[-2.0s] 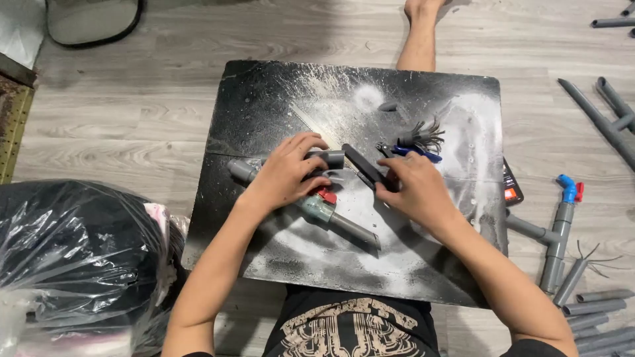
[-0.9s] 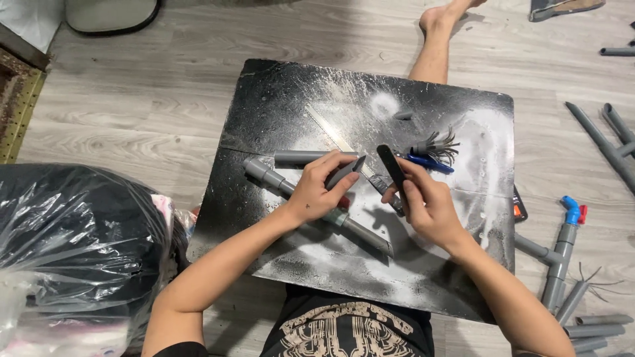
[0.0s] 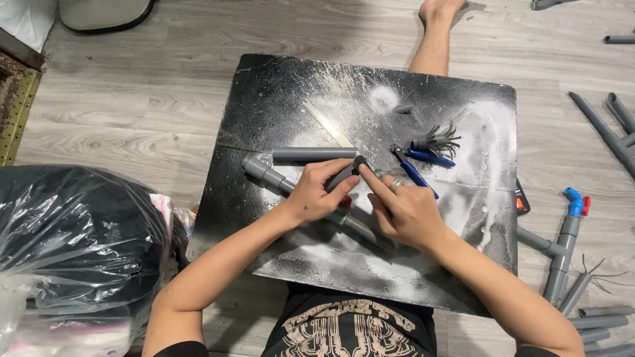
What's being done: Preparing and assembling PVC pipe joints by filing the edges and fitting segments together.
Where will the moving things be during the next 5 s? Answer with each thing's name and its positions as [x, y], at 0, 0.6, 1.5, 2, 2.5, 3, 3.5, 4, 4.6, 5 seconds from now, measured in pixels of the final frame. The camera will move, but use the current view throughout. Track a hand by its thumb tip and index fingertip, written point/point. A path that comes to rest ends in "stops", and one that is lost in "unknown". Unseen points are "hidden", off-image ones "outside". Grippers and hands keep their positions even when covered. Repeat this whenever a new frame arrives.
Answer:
black flat file: [373, 184] [374, 175] [373, 185] [375, 181] [371, 189] [371, 186] [409, 161] [369, 193] [392, 183] [395, 161]
right hand: [374, 195]/[361, 166] [377, 189]/[363, 158] [379, 194]/[361, 165] [382, 191]/[365, 162] [376, 199]/[357, 169] [378, 196]/[362, 167] [401, 173]/[396, 135] [372, 202]/[355, 176] [389, 184]/[383, 152] [403, 170]/[383, 146]

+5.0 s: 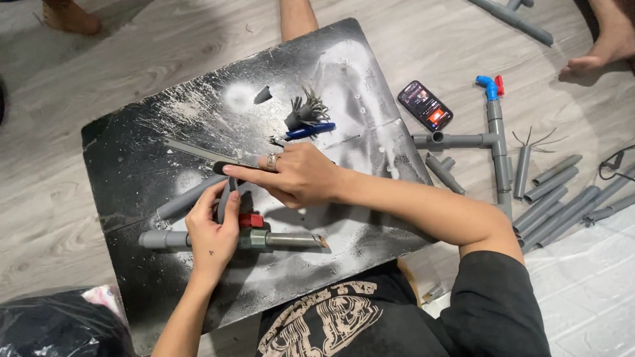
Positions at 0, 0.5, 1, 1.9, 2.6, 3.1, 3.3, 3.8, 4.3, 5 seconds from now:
black flat file: [248, 174] [256, 190] [270, 193] [266, 191] [260, 200] [262, 195] [259, 199] [263, 195] [260, 200] [261, 193]
short gray angle-cut PVC pipe: [226, 200] [222, 208] [235, 205] [230, 205] [226, 212] [229, 196] [226, 195] [239, 203] [230, 201] [233, 211]
left hand: [233, 192]/[234, 184] [226, 195]/[237, 182] [240, 195]/[248, 181] [236, 194]/[237, 179] [240, 197]/[238, 185] [240, 187]/[244, 170] [234, 187]/[239, 170] [251, 197]/[253, 183] [240, 189]/[243, 174] [244, 200]/[242, 185]
right hand: [263, 176]/[225, 168] [263, 195]/[223, 179] [263, 192]/[233, 178] [262, 190]/[234, 179] [258, 199]/[227, 182] [263, 197]/[234, 173] [262, 203]/[232, 181] [262, 201]/[235, 174] [263, 205]/[234, 177] [260, 197]/[229, 172]

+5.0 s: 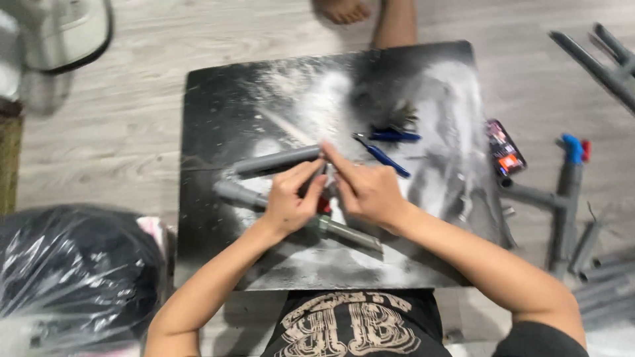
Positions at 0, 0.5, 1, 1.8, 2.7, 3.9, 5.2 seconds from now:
black flat file: [339, 176] [338, 176] [340, 182] [355, 178] [353, 180] [347, 182] [344, 191]
left hand: [325, 176]/[328, 161] [317, 173]/[323, 160] [315, 169]/[327, 152] [313, 167]/[327, 154] [320, 170]/[329, 150] [311, 167]/[333, 173] [322, 175]/[314, 194]
right hand: [336, 178]/[320, 145] [335, 177]/[320, 147] [335, 184]/[318, 154] [344, 186]/[333, 150] [346, 177]/[329, 156] [346, 179]/[327, 158] [336, 190]/[332, 184]

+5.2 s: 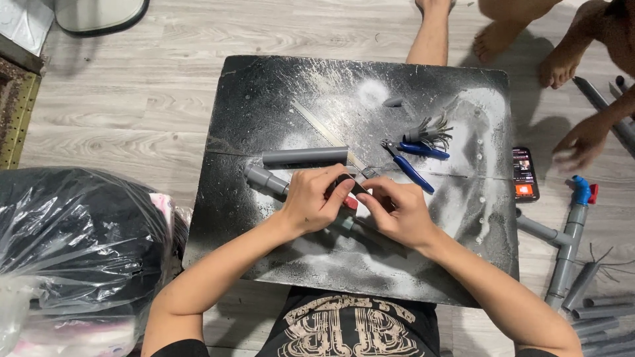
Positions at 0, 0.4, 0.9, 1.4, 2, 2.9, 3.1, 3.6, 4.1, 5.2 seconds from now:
left hand: [353, 177]/[342, 195] [355, 178]/[340, 192] [357, 177]/[344, 196] [357, 179]/[338, 197] [356, 179]/[344, 192] [360, 184]/[343, 199] [358, 183]/[338, 203] [360, 180]/[333, 202] [353, 188]/[358, 184] [359, 188]/[340, 202]
right hand: [362, 194]/[359, 187] [360, 195]/[360, 191] [361, 194]/[361, 192] [361, 196]/[360, 193] [360, 196]/[360, 192] [363, 192]/[364, 213] [364, 193]/[364, 217] [361, 194]/[363, 217] [363, 196]/[365, 222] [361, 196]/[368, 225]

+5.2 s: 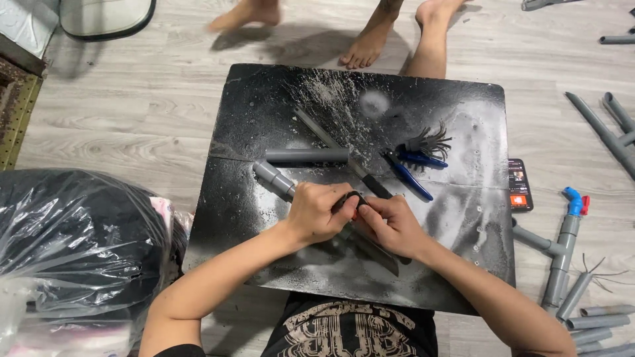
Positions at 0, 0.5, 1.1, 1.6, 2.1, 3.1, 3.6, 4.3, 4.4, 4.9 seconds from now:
black flat file: [366, 206] [368, 205] [396, 189] [397, 193] [378, 196] [411, 172] [392, 195] [401, 183] [404, 181] [380, 186]
short gray angle-cut PVC pipe: [340, 203] [341, 203] [347, 190] [350, 187] [346, 190] [349, 190] [352, 194] stops
left hand: [361, 196]/[342, 209] [360, 194]/[339, 212] [355, 191]/[356, 179] [360, 185]/[370, 183] [365, 187]/[372, 175] [354, 186]/[369, 173] [365, 194]/[369, 181] stops
right hand: [362, 204]/[369, 233] [365, 203]/[370, 232] [383, 185]/[394, 152] [384, 187]/[383, 166] [377, 192]/[361, 171] [406, 164]/[398, 138] [385, 187]/[371, 169] [390, 182]/[382, 154] [397, 178]/[391, 148] [384, 187]/[378, 175]

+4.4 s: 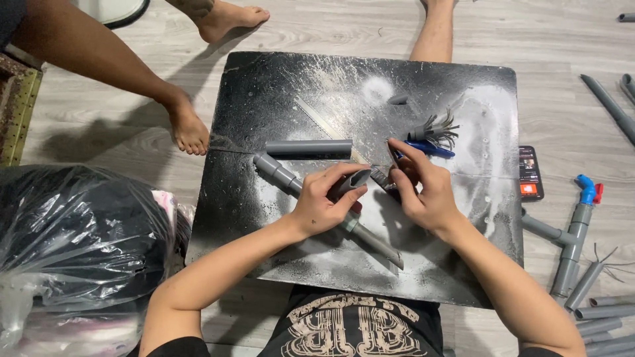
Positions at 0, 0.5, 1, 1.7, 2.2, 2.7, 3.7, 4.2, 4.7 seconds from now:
black flat file: [405, 171] [381, 177] [372, 198] stops
short gray angle-cut PVC pipe: [350, 183] [354, 186] [357, 189] [360, 184] [363, 184] [363, 183] [362, 188] [345, 178] [347, 175]
left hand: [364, 184]/[370, 169] [366, 187]/[369, 172] [368, 192]/[372, 175] [368, 191]/[375, 172] [368, 193]/[374, 173] [367, 189]/[369, 171] [366, 194]/[373, 176] [359, 176]/[361, 155] [349, 176]/[355, 155]
right hand: [397, 168]/[391, 137] [384, 178]/[378, 166] [379, 182]/[383, 181] [384, 178]/[386, 184] [381, 182]/[388, 183] [389, 176]/[390, 176] [379, 183]/[384, 179] [408, 170]/[419, 152] [412, 166]/[409, 142]

